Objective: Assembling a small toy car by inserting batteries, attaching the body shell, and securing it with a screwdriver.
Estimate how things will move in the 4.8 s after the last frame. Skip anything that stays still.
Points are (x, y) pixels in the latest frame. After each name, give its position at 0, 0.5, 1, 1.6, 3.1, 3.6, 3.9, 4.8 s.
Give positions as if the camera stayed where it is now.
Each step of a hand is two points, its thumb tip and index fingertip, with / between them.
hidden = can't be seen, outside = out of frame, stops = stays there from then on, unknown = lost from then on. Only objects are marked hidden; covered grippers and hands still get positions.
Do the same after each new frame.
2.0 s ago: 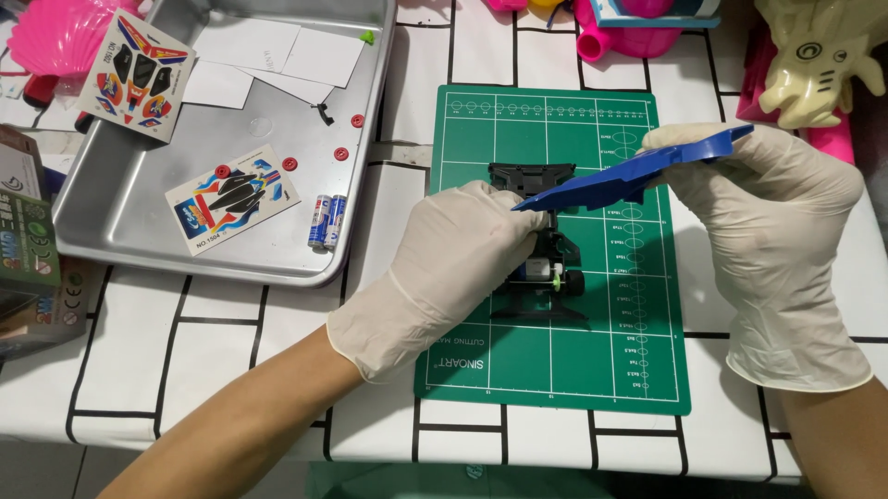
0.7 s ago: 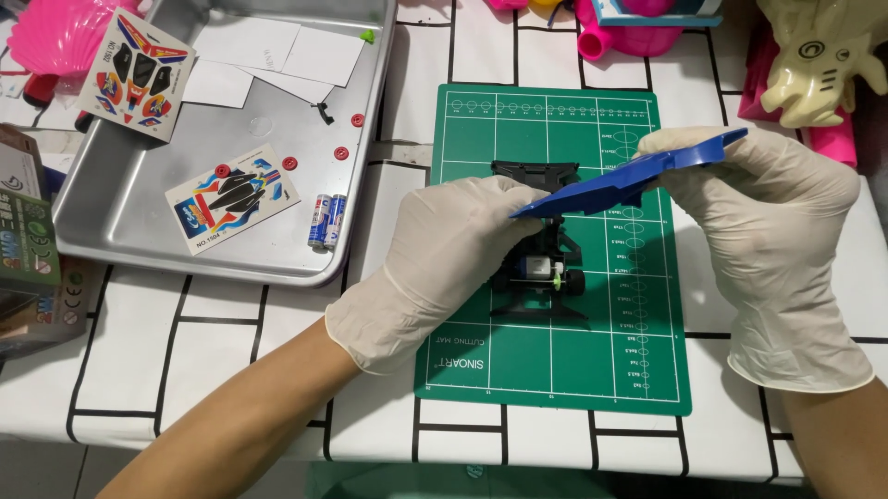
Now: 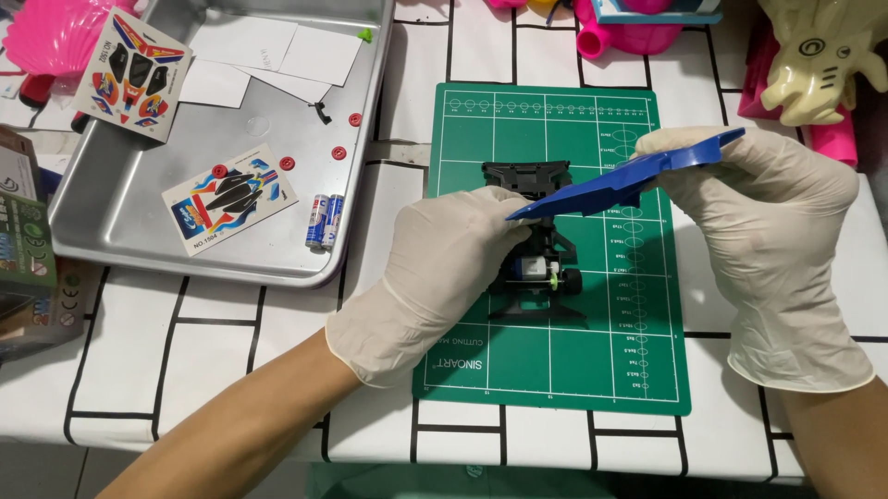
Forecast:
blue toy car body shell: (622, 182) (616, 183) (599, 192) (529, 222) (532, 232) stops
left hand: (518, 225)/(532, 218) (513, 229)/(521, 224) (486, 191)/(504, 157) (498, 183)/(491, 133) (514, 312)/(535, 182) (512, 317)/(531, 198) stops
right hand: (642, 158)/(655, 133) (639, 159)/(646, 135) (626, 170)/(632, 153) (554, 240)/(561, 216) (577, 279)/(569, 254) (576, 290)/(566, 248) (561, 324)/(537, 223) (553, 309)/(533, 232)

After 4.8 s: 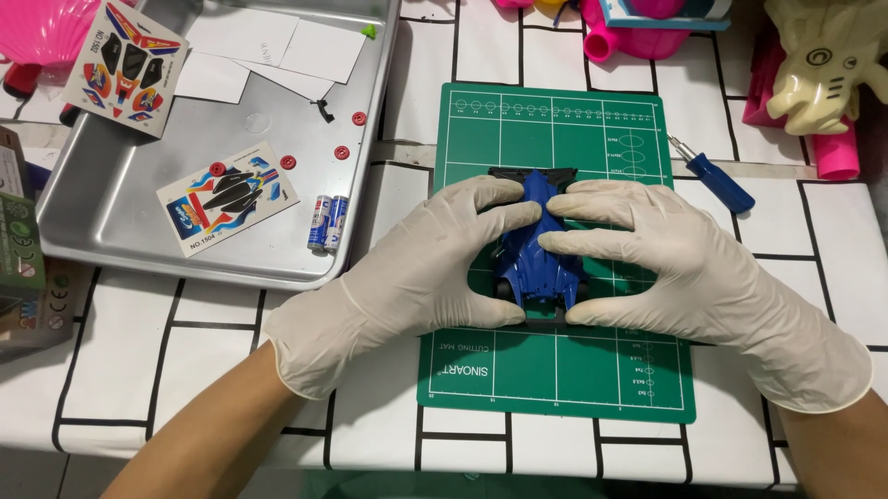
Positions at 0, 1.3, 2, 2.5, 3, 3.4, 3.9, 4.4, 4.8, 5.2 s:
small black plastic clip: (323, 108) hidden (522, 241) (554, 273) hidden hidden hidden hidden hidden hidden
left hand: (521, 321)/(543, 206) (318, 131)/(331, 142) (510, 264)/(516, 197) (552, 302)/(559, 239) (544, 255)/(548, 181) (544, 260)/(554, 199) stops
right hand: (560, 315)/(543, 238) (595, 245)/(586, 208) (567, 247)/(574, 225) (558, 261)/(561, 255) (568, 281)/(539, 294) (563, 278)/(539, 292) (558, 322)/(553, 320) (564, 295)/(553, 309) (548, 289)/(564, 310) (546, 287)/(569, 312)

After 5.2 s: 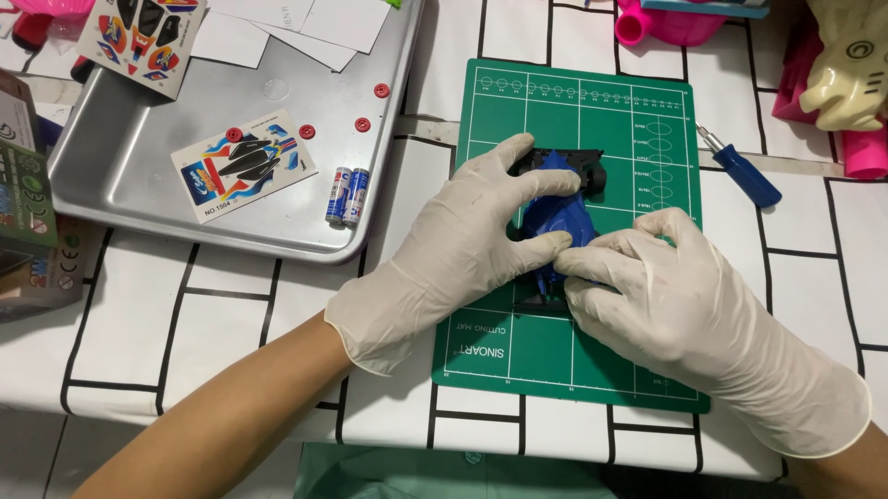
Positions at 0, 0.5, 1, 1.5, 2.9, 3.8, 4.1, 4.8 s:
left hand: (566, 248)/(579, 182) (568, 230)/(579, 172) (570, 217)/(583, 171) (573, 225)/(579, 169) (573, 234)/(580, 167) (573, 225)/(561, 138) (575, 225)/(559, 141) (540, 198)/(546, 123)
right hand: (569, 269)/(592, 295) (570, 274)/(581, 286) (569, 270)/(590, 290) (579, 261)/(597, 292) (567, 283)/(585, 274) (641, 198)/(642, 192) (640, 199)/(642, 194) (624, 207)/(614, 201)

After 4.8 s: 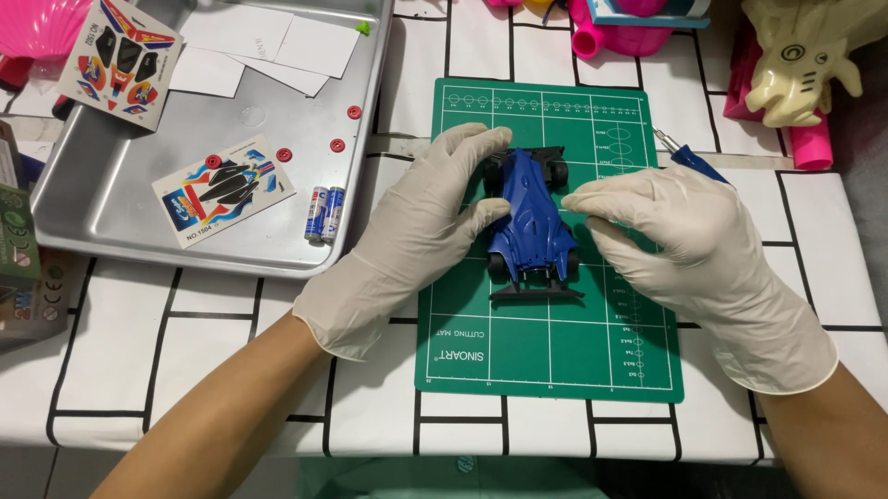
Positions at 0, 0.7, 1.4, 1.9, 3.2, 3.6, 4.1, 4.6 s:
left hand: (506, 205)/(505, 135) (509, 209)/(517, 146) (507, 211)/(530, 163) (501, 203)/(529, 154) (431, 104)/(425, 66) (238, 5)/(249, 70) (280, 160)/(291, 135) (271, 160)/(293, 138)
right hand: (582, 209)/(572, 203) (542, 282)/(544, 270) (542, 267)/(556, 277) (576, 235)/(573, 236) (605, 195)/(594, 186) (607, 198)/(592, 185) (610, 203)/(592, 185) (601, 201)/(590, 192)

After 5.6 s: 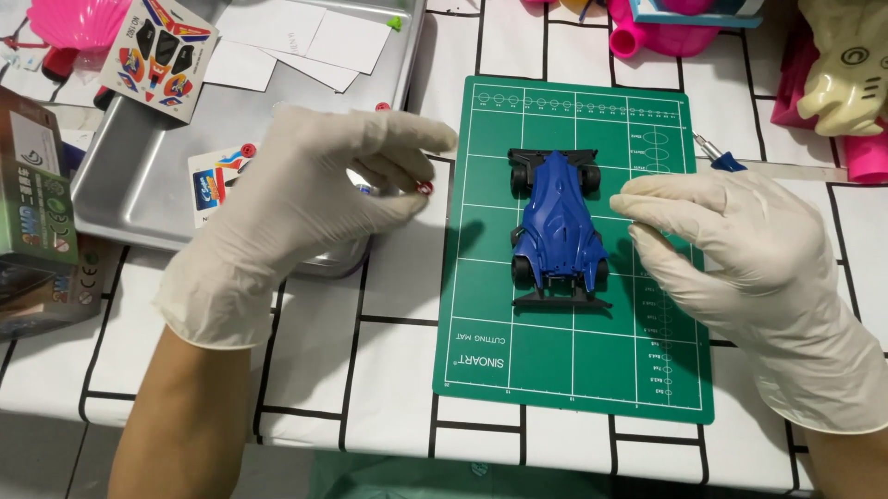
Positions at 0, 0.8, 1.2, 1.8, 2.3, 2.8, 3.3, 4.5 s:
small red roller: (425, 189) (515, 308) stops
small red roller: (362, 143) (362, 143) (362, 143) (362, 143) (363, 143) (364, 143) hidden (564, 285)
left hand: (418, 199)/(451, 146) (501, 314)/(567, 268) (498, 307)/(571, 267) (492, 300)/(572, 271) (371, 129)/(395, 80) (356, 161)/(378, 108) (354, 155)/(377, 104) (550, 283)/(587, 188)
right hand: (633, 214)/(619, 204) (626, 224)/(616, 211) (625, 223)/(616, 210) (620, 228)/(611, 212) (631, 216)/(616, 208) (636, 214)/(618, 202) (624, 222)/(629, 192) (561, 288)/(575, 284)

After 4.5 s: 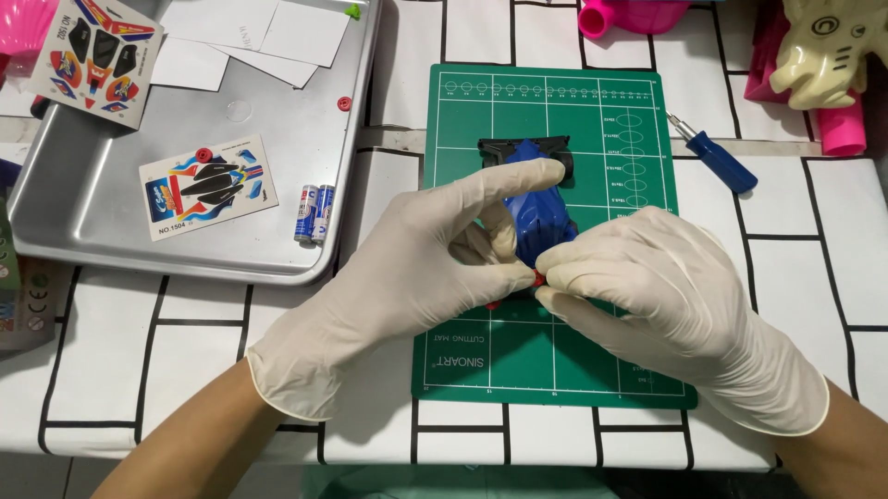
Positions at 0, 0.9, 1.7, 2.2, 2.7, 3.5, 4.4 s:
small red roller: (538, 280) (599, 298) (591, 299) stops
small red roller: (344, 104) (344, 104) (344, 104) (344, 104) (336, 118) (461, 169) (590, 160)
left hand: (525, 278)/(557, 177) (534, 246)/(558, 202) (538, 256)/(552, 213) (306, 89)/(322, 41) (316, 134)/(331, 126) (463, 169)/(463, 78) (527, 208)/(540, 117)
right hand: (537, 282)/(550, 278) (608, 311)/(607, 285) (595, 307)/(597, 281) (612, 236)/(623, 221) (613, 232)/(617, 211) (576, 219)/(607, 194) (591, 155)/(624, 136)

